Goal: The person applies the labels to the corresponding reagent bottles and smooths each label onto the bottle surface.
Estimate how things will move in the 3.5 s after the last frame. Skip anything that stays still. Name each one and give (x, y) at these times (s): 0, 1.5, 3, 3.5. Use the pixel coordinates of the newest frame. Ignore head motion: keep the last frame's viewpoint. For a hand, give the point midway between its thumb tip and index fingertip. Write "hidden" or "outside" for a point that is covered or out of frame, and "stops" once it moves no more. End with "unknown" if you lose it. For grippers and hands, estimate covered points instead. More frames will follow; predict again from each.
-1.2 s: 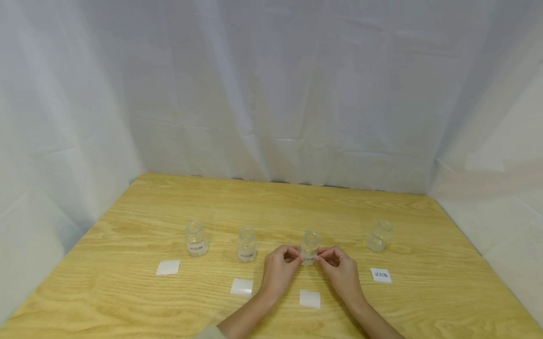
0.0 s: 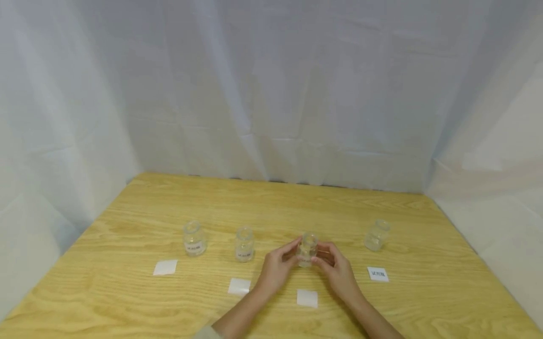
right hand: (305, 249) (306, 250) (311, 246) (340, 243)

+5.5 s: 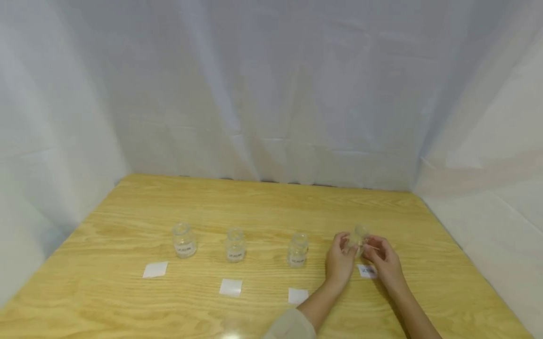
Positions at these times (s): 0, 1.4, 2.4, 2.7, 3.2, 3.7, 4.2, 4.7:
small clear glass bottle: (356, 241) (346, 254) stops
white printed label: (367, 271) (367, 271) (366, 271) (368, 276) (364, 283) stops
left hand: (344, 236) (334, 249) (352, 276) (349, 276) stops
right hand: (356, 239) (346, 251) (361, 264) (360, 269) (358, 276) stops

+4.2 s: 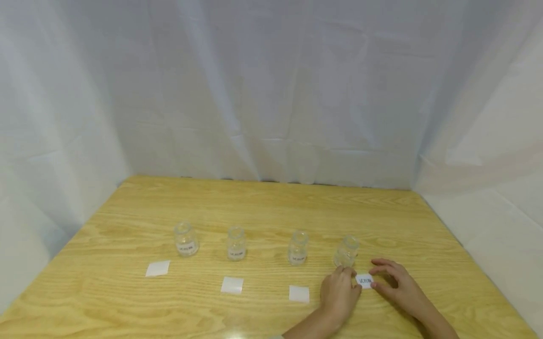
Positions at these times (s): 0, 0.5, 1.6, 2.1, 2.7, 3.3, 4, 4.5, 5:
white printed label: (365, 281) (365, 281) (363, 277) (354, 277) (354, 279) (346, 280) (347, 276) (356, 268) (365, 261)
blank label backing paper: hidden hidden hidden hidden hidden hidden (343, 272) (335, 268) (347, 291)
left hand: (348, 277) (348, 276) (345, 270) (335, 269) (337, 274) (337, 275) (334, 273) (319, 261) (328, 281)
right hand: (359, 275) (359, 276) (357, 268) (349, 268) (347, 268) (339, 278) (343, 275) (355, 267) (363, 261)

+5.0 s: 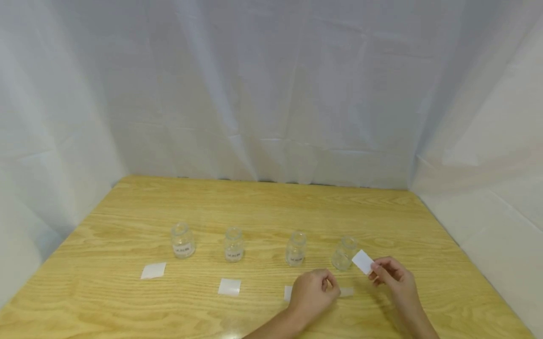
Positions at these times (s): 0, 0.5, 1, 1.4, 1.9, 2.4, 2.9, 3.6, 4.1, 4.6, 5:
white printed label: (363, 262) (362, 262) (362, 263) (354, 270) (354, 276) (349, 271) (350, 272) (349, 270) (347, 267) stops
blank label backing paper: (345, 292) (341, 304) stops
left hand: (326, 282) (327, 287) (322, 281) (340, 275) (344, 277) (338, 270) (336, 269) (332, 262) stops
right hand: (362, 262) (361, 263) (359, 263) (353, 268) (345, 273) (347, 266) (347, 269) (347, 268) (345, 264) stops

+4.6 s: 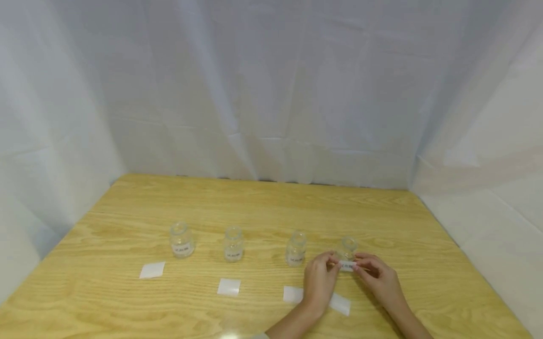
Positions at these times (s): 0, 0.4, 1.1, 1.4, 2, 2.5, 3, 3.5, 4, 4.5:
left hand: (331, 260) (330, 260) (331, 259) (330, 259) (330, 252) stops

